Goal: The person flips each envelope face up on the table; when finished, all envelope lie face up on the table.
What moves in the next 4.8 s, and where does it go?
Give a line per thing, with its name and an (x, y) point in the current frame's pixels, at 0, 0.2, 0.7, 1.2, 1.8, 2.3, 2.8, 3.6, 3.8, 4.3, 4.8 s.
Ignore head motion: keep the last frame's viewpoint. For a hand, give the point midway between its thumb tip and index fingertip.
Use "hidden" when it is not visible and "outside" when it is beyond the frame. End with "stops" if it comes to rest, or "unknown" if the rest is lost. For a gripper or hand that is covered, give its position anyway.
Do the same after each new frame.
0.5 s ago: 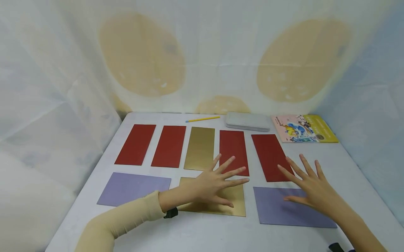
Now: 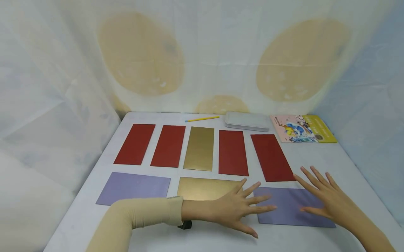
purple envelope: (292, 207) (292, 207) (292, 207) (292, 207) (295, 206) (299, 208) (298, 206) (295, 199) (297, 197) (294, 191) (293, 199)
left hand: (266, 222) (273, 230) (274, 220) (268, 212) (270, 209) (273, 210) (277, 207) (271, 198) (270, 195) (267, 186) (264, 188)
right hand: (297, 194) (305, 199) (315, 212) (315, 215) (323, 214) (333, 213) (335, 207) (330, 192) (333, 187) (332, 184) (323, 188)

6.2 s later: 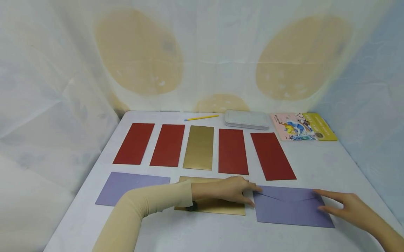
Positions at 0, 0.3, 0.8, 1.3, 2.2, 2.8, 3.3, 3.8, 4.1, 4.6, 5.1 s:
left hand: (259, 199) (259, 202) (259, 202) (252, 204) (217, 202) (192, 198) (182, 198) (183, 197) (183, 196) (180, 198) (179, 190)
right hand: (315, 201) (314, 204) (312, 201) (303, 194) (270, 183) (244, 183) (234, 189) (233, 192) (233, 192) (232, 193) (236, 201)

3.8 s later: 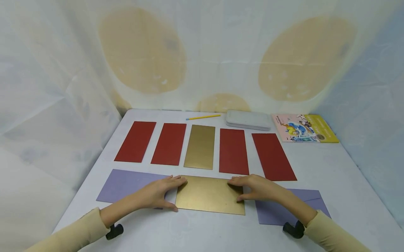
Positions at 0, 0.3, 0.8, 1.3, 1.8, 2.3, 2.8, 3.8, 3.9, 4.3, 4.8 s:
shiny gold envelope: (211, 195) (211, 195) (209, 196) (207, 189) (205, 184) (205, 177) (206, 173) (210, 186) (209, 188) (211, 195) (211, 197)
left hand: (183, 195) (183, 195) (181, 196) (180, 189) (179, 184) (180, 174) (180, 171) (183, 176) (184, 177) (186, 183) (186, 185)
right hand: (233, 192) (233, 192) (232, 193) (236, 200) (236, 188) (234, 175) (232, 167) (233, 177) (234, 179) (235, 186) (236, 188)

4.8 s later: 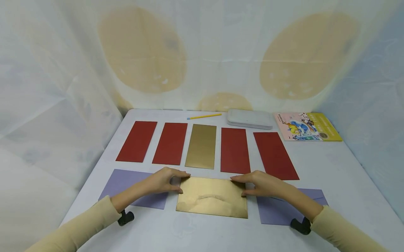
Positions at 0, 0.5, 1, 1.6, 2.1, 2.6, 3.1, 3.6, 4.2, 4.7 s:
left hand: (187, 184) (188, 195) (186, 197) (165, 194) (143, 194) (119, 194) (111, 191) (113, 190) (113, 190) (109, 190)
right hand: (237, 188) (239, 197) (239, 195) (223, 182) (201, 179) (180, 180) (166, 184) (165, 188) unknown

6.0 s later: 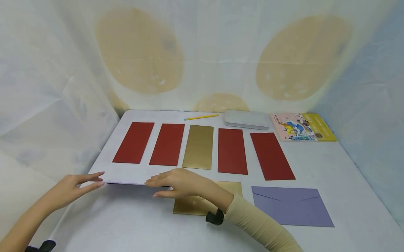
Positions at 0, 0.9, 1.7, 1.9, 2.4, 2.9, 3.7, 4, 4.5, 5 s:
purple envelope: (131, 183) (135, 175) (139, 172) (138, 175) (138, 182) (139, 187) stops
left hand: (104, 178) (105, 169) (114, 164) (113, 166) (117, 170) (120, 175) (119, 181) (119, 186) (119, 186) (117, 169)
right hand: (151, 191) (157, 174) (162, 164) (162, 166) (164, 173) (166, 179) (167, 183) (166, 187) (166, 186) (161, 172)

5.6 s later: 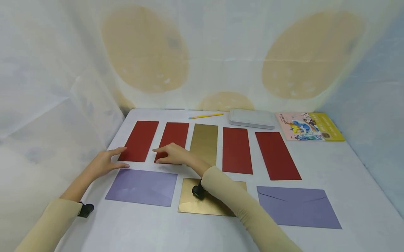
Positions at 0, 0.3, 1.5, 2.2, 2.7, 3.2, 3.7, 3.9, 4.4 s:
left hand: (128, 158) (129, 154) (132, 153) stops
right hand: (155, 157) (148, 152) (152, 147) (151, 146) (148, 138) (150, 132) (147, 129) stops

